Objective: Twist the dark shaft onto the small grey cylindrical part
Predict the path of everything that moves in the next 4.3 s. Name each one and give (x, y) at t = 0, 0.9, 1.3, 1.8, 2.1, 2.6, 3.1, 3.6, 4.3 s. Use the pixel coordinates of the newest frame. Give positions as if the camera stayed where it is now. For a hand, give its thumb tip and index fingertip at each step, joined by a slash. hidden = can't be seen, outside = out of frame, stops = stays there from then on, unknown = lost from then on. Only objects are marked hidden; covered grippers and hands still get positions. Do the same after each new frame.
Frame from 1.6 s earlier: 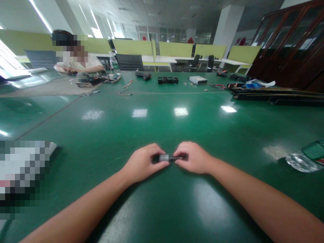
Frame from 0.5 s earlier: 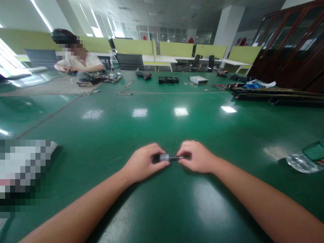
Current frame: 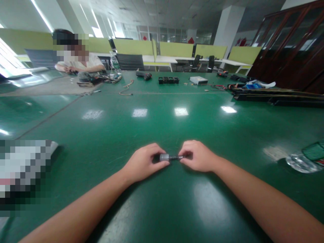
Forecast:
right hand: (182, 161)/(180, 159) (184, 160)/(182, 158) (182, 162)/(173, 150) (176, 162)/(172, 156) (175, 161)/(172, 157) (175, 161)/(172, 159) (176, 161)/(173, 159) (177, 161)/(174, 160) (177, 161)/(176, 159)

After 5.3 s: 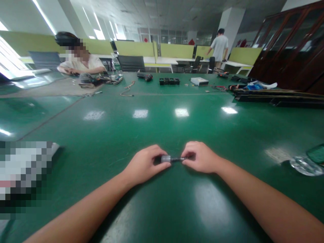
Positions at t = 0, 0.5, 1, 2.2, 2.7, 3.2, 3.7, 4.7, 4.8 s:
right hand: (183, 162)/(183, 161) (187, 162)/(186, 160) (188, 162)/(186, 160) (176, 164)/(173, 159) (174, 164)/(172, 161) (175, 163)/(172, 162) (176, 164)/(173, 162) (179, 163)/(176, 162) (179, 163)/(176, 161)

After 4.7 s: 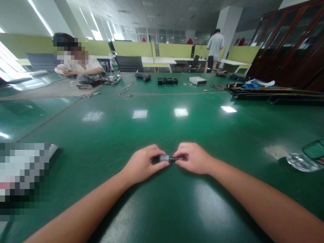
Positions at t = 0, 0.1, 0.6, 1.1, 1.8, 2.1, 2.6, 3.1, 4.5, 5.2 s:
right hand: (177, 162)/(173, 161) (177, 162)/(173, 161) (179, 162)/(175, 161) (180, 162)/(177, 161) (182, 162)/(179, 161) (184, 161)/(180, 161) (187, 160)/(184, 160) (186, 161)/(183, 161) (175, 163)/(170, 158) (174, 162)/(170, 159)

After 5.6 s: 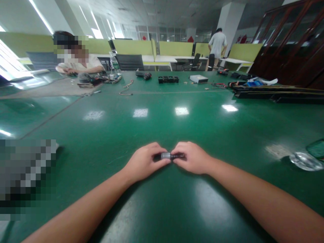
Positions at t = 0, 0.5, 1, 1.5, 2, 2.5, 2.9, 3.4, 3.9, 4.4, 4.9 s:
right hand: (175, 161)/(171, 158) (174, 161)/(172, 159) (175, 161)/(173, 159) (175, 162)/(173, 160) (175, 161)/(174, 160) (176, 161)/(175, 160) (176, 162)/(176, 160) (179, 161)/(178, 160) (181, 161)/(179, 159) (182, 160)/(181, 159) (183, 160)/(182, 159)

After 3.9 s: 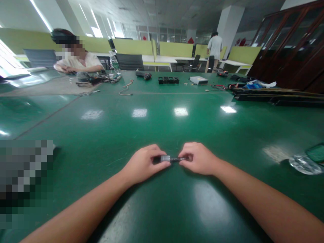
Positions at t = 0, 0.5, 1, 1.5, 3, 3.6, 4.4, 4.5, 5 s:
right hand: (181, 163)/(180, 161) (183, 162)/(181, 161) (184, 162)/(182, 161) (189, 159)/(188, 158) (177, 164)/(173, 159) (175, 164)/(172, 160) (177, 164)/(173, 162) stops

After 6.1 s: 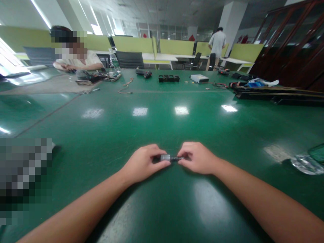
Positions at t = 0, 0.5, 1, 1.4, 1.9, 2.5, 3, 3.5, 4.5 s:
right hand: (180, 162)/(179, 161) (182, 162)/(182, 160) (188, 160)/(186, 159) (188, 161)/(186, 160) (185, 161)/(184, 159) (182, 164)/(173, 152) (176, 164)/(172, 158) (175, 163)/(173, 160) (177, 163)/(173, 161)

